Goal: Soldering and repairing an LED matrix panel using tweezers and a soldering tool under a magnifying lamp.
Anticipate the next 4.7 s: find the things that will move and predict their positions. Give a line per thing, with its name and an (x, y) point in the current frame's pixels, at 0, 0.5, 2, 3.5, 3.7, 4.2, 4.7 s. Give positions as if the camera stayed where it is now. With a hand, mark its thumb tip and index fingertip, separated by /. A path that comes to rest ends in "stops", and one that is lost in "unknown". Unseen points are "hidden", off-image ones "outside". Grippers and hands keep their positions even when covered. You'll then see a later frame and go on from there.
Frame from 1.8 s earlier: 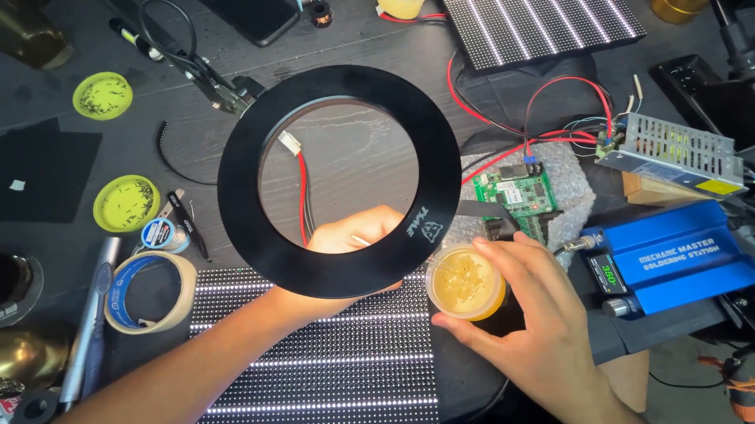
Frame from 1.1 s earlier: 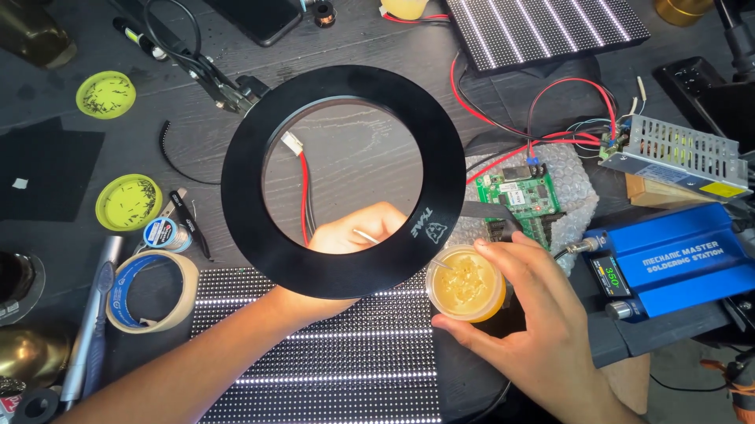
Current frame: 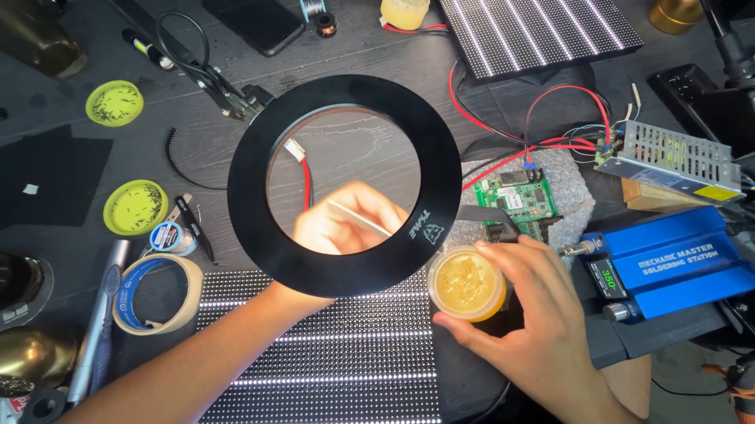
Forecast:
round tub of yellow flux: (467, 285) (470, 197) (405, 179) stops
silver tweezers with perforated handle: (368, 223) (343, 215) (385, 237) stops
left hand: (367, 234)/(393, 229) (380, 269)/(357, 241) (427, 250)/(398, 236) (422, 253)/(393, 235) stops
right hand: (439, 314)/(482, 250) (436, 234)/(453, 165) (448, 307)/(446, 254) (448, 307)/(453, 257) stops

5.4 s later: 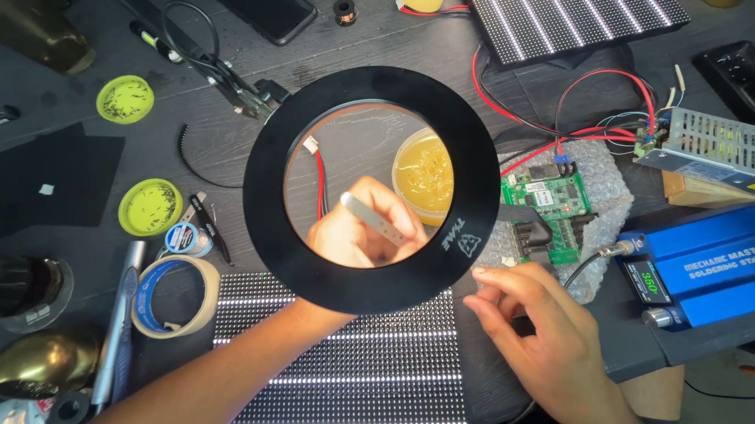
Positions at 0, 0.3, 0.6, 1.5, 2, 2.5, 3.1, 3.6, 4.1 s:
silver tweezers with perforated handle: (385, 228) (368, 201) (322, 247) (164, 408) stops
blue spool of solder wire: (186, 239) (186, 239) (186, 239) (186, 239) (186, 239) (186, 239) (182, 243) (118, 244) outside
left hand: (431, 241)/(403, 231) (406, 230)/(382, 201) (353, 240)/(330, 178) outside outside outside outside outside unknown
right hand: (475, 300)/(477, 276) (456, 390)/(453, 337) outside unknown

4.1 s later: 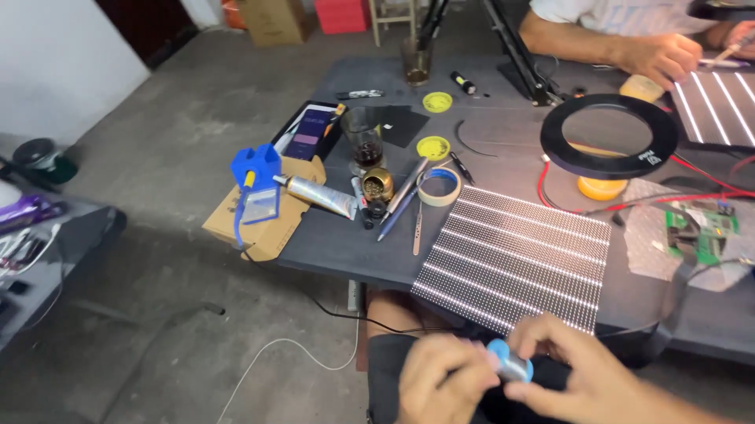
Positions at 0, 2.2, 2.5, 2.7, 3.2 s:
blue spool of solder wire: (510, 363) hidden (686, 374) (692, 360) (671, 262)
blue and yellow soldering iron: (249, 181) (249, 181) (252, 177) (246, 185) (467, 279)
left hand: (494, 374)/(492, 358) (173, 277)/(181, 260) (250, 199)/(250, 179) (245, 197)/(245, 197) (450, 256)/(453, 247)

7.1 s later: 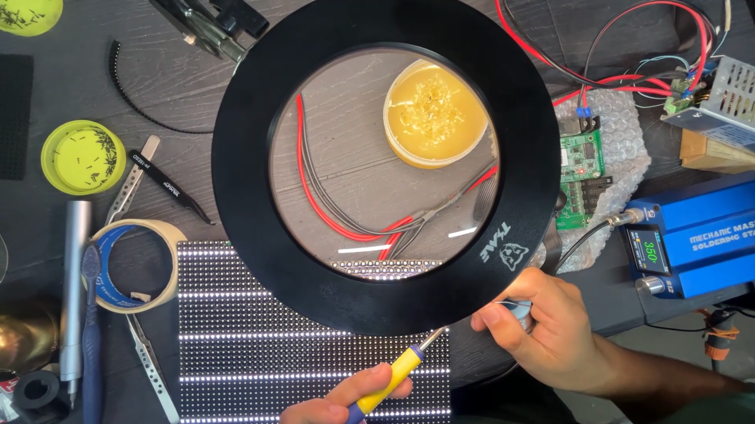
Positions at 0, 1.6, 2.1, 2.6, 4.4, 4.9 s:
blue spool of solder wire: (518, 311) (517, 310) (520, 314) (522, 320) outside outside
blue and yellow soldering iron: (393, 376) hidden hidden (381, 391) hidden hidden
black tweezers: (172, 187) (172, 187) (172, 187) (172, 187) hidden (132, 180)
right hand: (488, 306)/(485, 313) (491, 303)/(486, 309) (499, 315)/(494, 309) (504, 325)/(497, 315) (69, 336)/(64, 325) (136, 235)/(151, 228)

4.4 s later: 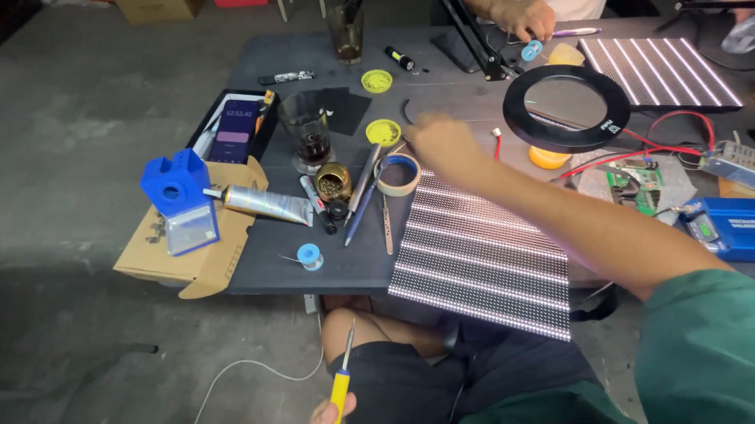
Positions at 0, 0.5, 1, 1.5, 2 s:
blue and yellow soldering iron: hidden hidden hidden (579, 148) (563, 156)
black tweezers: hidden (423, 131) (584, 206) (615, 150) (602, 177)
right hand: (414, 153)/(415, 147) (431, 140)/(436, 140) (584, 212)/(573, 202) (609, 157)/(602, 151) (590, 176)/(583, 182)

